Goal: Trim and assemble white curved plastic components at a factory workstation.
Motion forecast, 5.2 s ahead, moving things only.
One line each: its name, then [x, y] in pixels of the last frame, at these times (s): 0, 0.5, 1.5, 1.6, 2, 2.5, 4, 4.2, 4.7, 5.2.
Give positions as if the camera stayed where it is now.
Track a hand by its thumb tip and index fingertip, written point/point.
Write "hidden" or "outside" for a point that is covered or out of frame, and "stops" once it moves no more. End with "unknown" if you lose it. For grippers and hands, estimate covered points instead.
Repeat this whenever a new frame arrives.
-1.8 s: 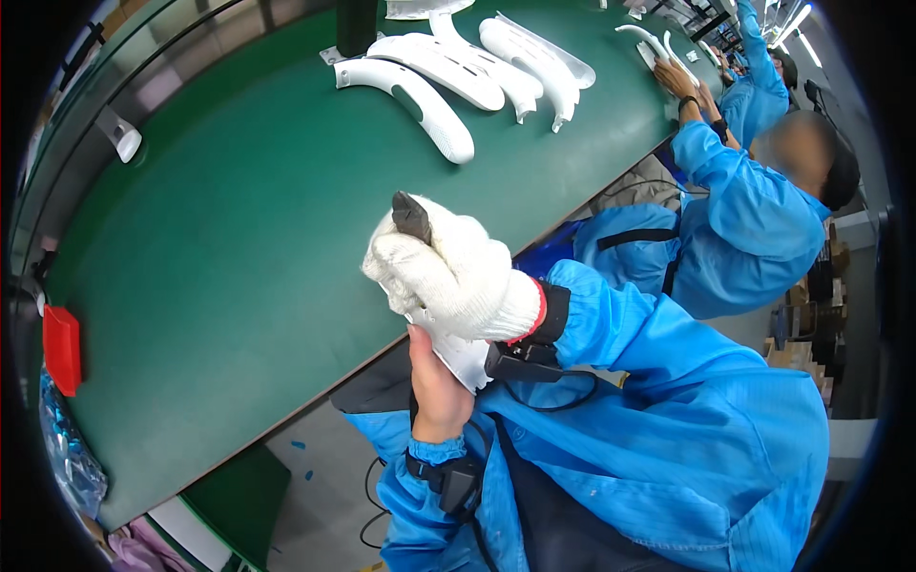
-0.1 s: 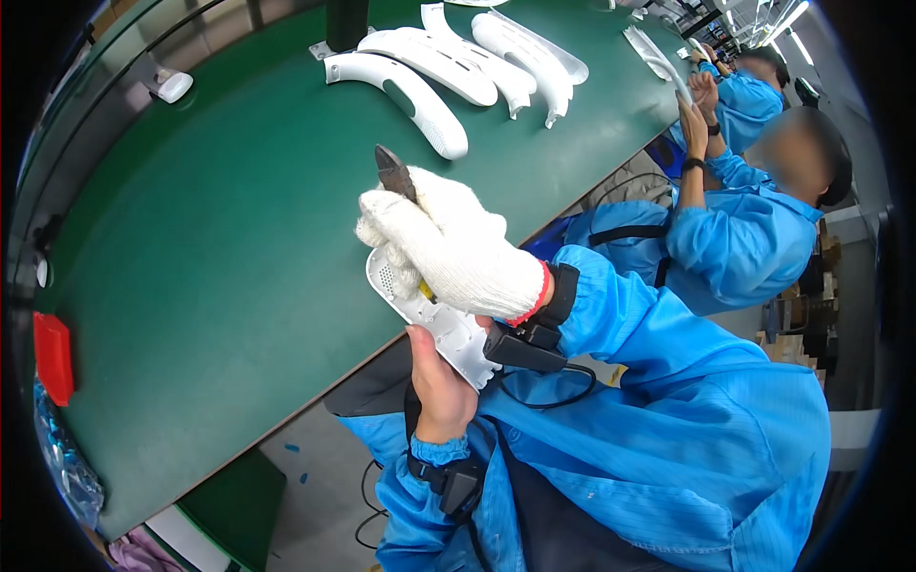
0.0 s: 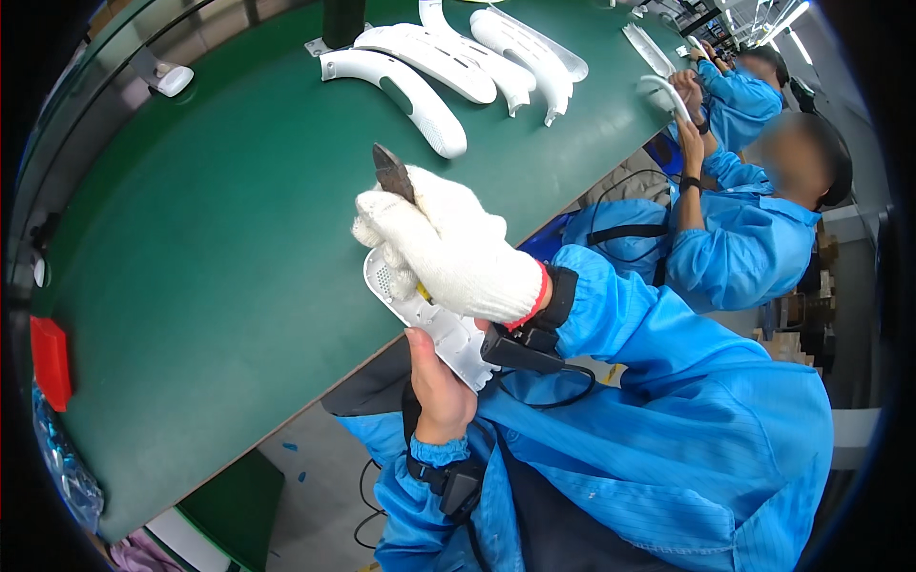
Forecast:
yellow-handled cutters: [399, 192] [408, 194] [434, 195] [431, 197] [421, 194] [423, 187] [412, 187] [414, 190] [483, 165] [463, 164]
white curved shell with grille: [431, 319] [431, 329] [404, 286] [405, 286] [403, 287] [408, 287] [400, 290] [402, 290] [402, 297] outside
left hand: [407, 329]/[435, 285] [424, 351]/[442, 310] [447, 328]/[466, 317] [447, 330]/[464, 316] [446, 329]/[462, 318] [447, 325]/[462, 311] [439, 333]/[462, 331] [438, 333]/[461, 330] [434, 348]/[444, 332] [167, 187]/[166, 164]
right hand: [370, 196]/[380, 227] [378, 209]/[380, 235] [400, 197]/[404, 237] [394, 200]/[400, 235] [388, 198]/[394, 232] [393, 189]/[394, 225] [381, 191]/[383, 231] [381, 196]/[393, 231] [461, 123]/[453, 170] [439, 152]/[438, 180]

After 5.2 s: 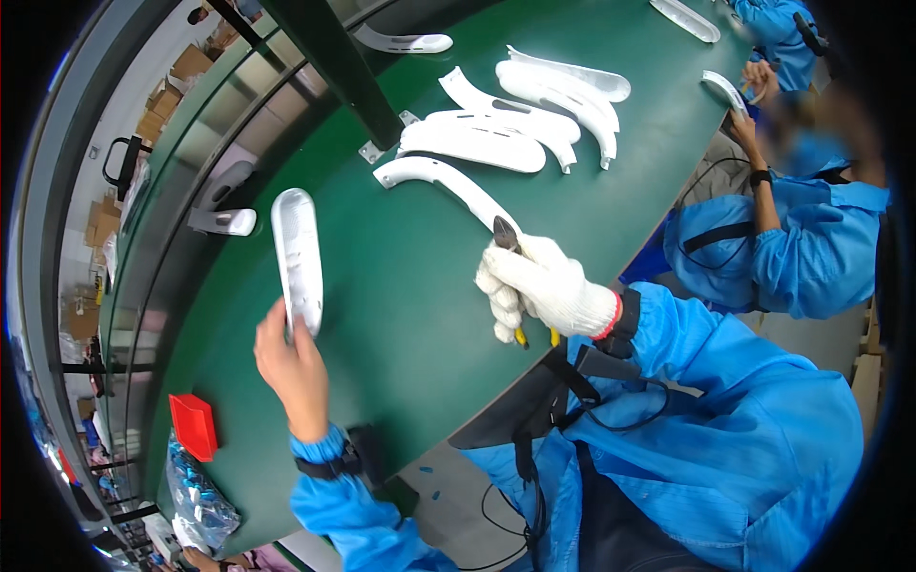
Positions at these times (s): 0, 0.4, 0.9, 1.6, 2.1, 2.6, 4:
yellow-handled cutters: [514, 265] [512, 269] [515, 276] [515, 278] [514, 278] [513, 280] [530, 305]
white curved shell with grille: [298, 260] [306, 146] [374, 77] stops
white curved shell with grille: hidden hidden hidden [280, 169] [277, 185] [285, 182] [466, 396]
white curved shell with oval slot: [226, 222] [226, 222] [226, 222] [285, 208] [296, 211] [304, 202] [301, 173]
left hand: [294, 320]/[287, 303] [280, 194]/[279, 184] [240, 207]/[231, 159] [267, 194]/[268, 166] [291, 241]/[266, 205] [289, 225]/[266, 182] [476, 449]/[492, 421]
right hand: [490, 263]/[496, 283] [493, 273]/[492, 295] [498, 283]/[501, 303] [497, 285]/[501, 305] [496, 284]/[497, 305] [494, 286]/[491, 304] [513, 312]/[502, 322]

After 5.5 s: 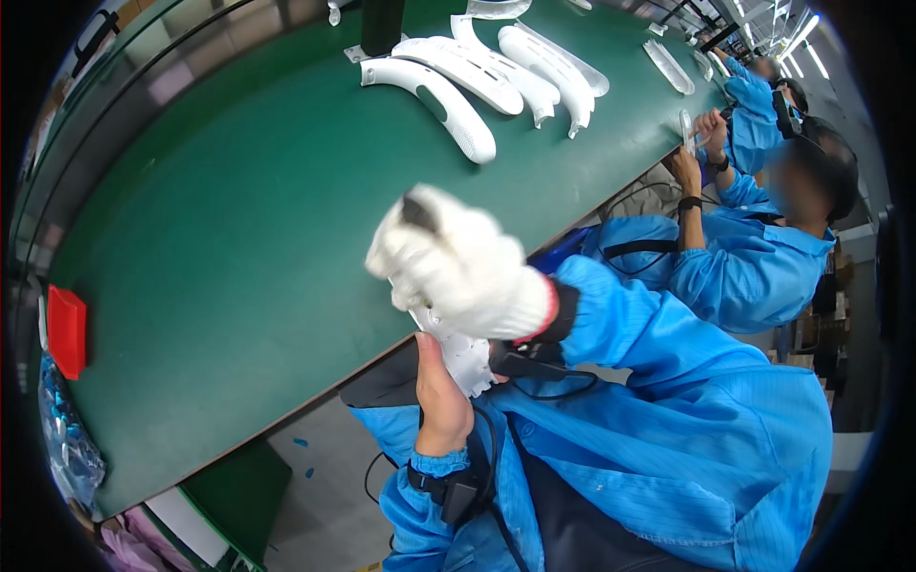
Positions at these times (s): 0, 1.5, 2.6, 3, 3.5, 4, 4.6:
yellow-handled cutters: [426, 229] [381, 207] [407, 192] [407, 183] [409, 185] [416, 184] [429, 196]
white curved shell with grille: [454, 343] [450, 335] [444, 316] [444, 313] [444, 312] [438, 318] [414, 292]
left hand: [417, 333]/[457, 311] [413, 321]/[448, 293] [417, 322]/[448, 283] [419, 323]/[451, 285] [422, 321]/[448, 286] [420, 333]/[445, 303] [450, 329]/[461, 313]
right hand: [396, 222]/[390, 235] [350, 212]/[367, 244] [382, 196]/[392, 227] [383, 189]/[392, 221] [386, 190]/[398, 219] [390, 188]/[390, 212] [403, 194]/[398, 218]

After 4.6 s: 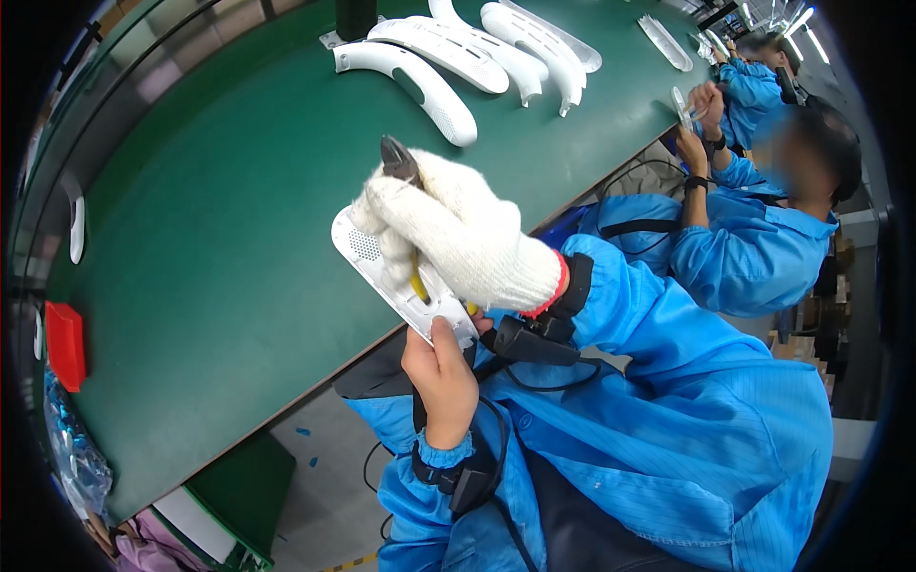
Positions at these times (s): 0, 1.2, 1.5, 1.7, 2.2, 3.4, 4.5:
yellow-handled cutters: [406, 182] [408, 180] [407, 178] [404, 191] [406, 181] [406, 204] [415, 183]
white curved shell with grille: [402, 280] [408, 276] [408, 275] [407, 276] [409, 276] [398, 283] [130, 139]
left hand: [440, 317]/[452, 301] [439, 317]/[450, 301] [437, 315]/[453, 305] [436, 313]/[454, 310] [438, 314]/[457, 313] [429, 317]/[447, 313] [101, 197]/[102, 177]
right hand: [378, 181]/[376, 206] [378, 177]/[379, 208] [380, 182]/[376, 211] [376, 195]/[379, 223] [378, 184]/[385, 219] [380, 204]/[385, 225] [390, 208]/[383, 201]

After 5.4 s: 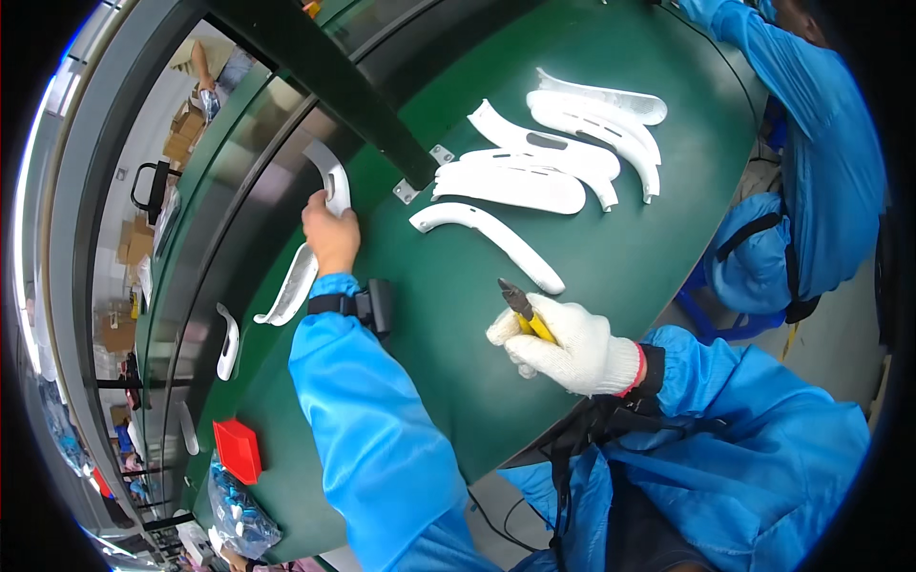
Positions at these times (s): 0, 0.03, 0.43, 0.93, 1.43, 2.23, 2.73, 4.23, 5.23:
yellow-handled cutters: [528, 315] [527, 315] [524, 311] [515, 365] [519, 366] [532, 340] [506, 387] [494, 368] [503, 343]
white curved shell with grille: [334, 182] [335, 180] [314, 314] [463, 459] [457, 453] [542, 427] [555, 431] [566, 428] [558, 410]
left hand: [346, 209]/[323, 192] [342, 208]/[320, 193] [251, 313]/[273, 303] [397, 353]/[415, 361] [453, 422]/[477, 378] [521, 437]/[570, 396] [536, 437]/[562, 397] [533, 425]/[562, 391] [539, 426]/[565, 381]
right hand: [512, 344]/[509, 336] [512, 343]/[510, 336] [506, 339]/[502, 338] [504, 395]/[503, 359] [508, 399]/[512, 377] [521, 355]/[506, 353] [487, 406]/[484, 401] [473, 385]/[483, 388] [482, 361]/[495, 365]

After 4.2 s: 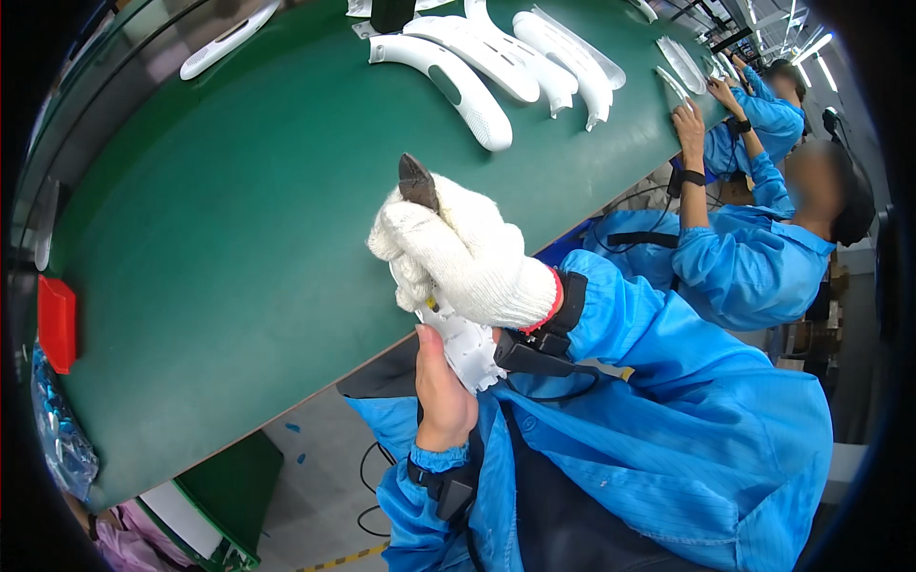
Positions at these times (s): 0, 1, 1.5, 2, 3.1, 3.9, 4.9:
yellow-handled cutters: [422, 202] [440, 176] [442, 192] [454, 165] [453, 200] [460, 204] [457, 187]
white curved shell with grille: [458, 337] [452, 312] [444, 310] [436, 308] [420, 276] [420, 275] [427, 279]
right hand: [391, 213]/[389, 235] [412, 184]/[411, 210] [415, 202]/[412, 211] [430, 163]/[411, 190] [427, 211]/[419, 227] [428, 209]/[421, 222] [434, 196]/[422, 221]

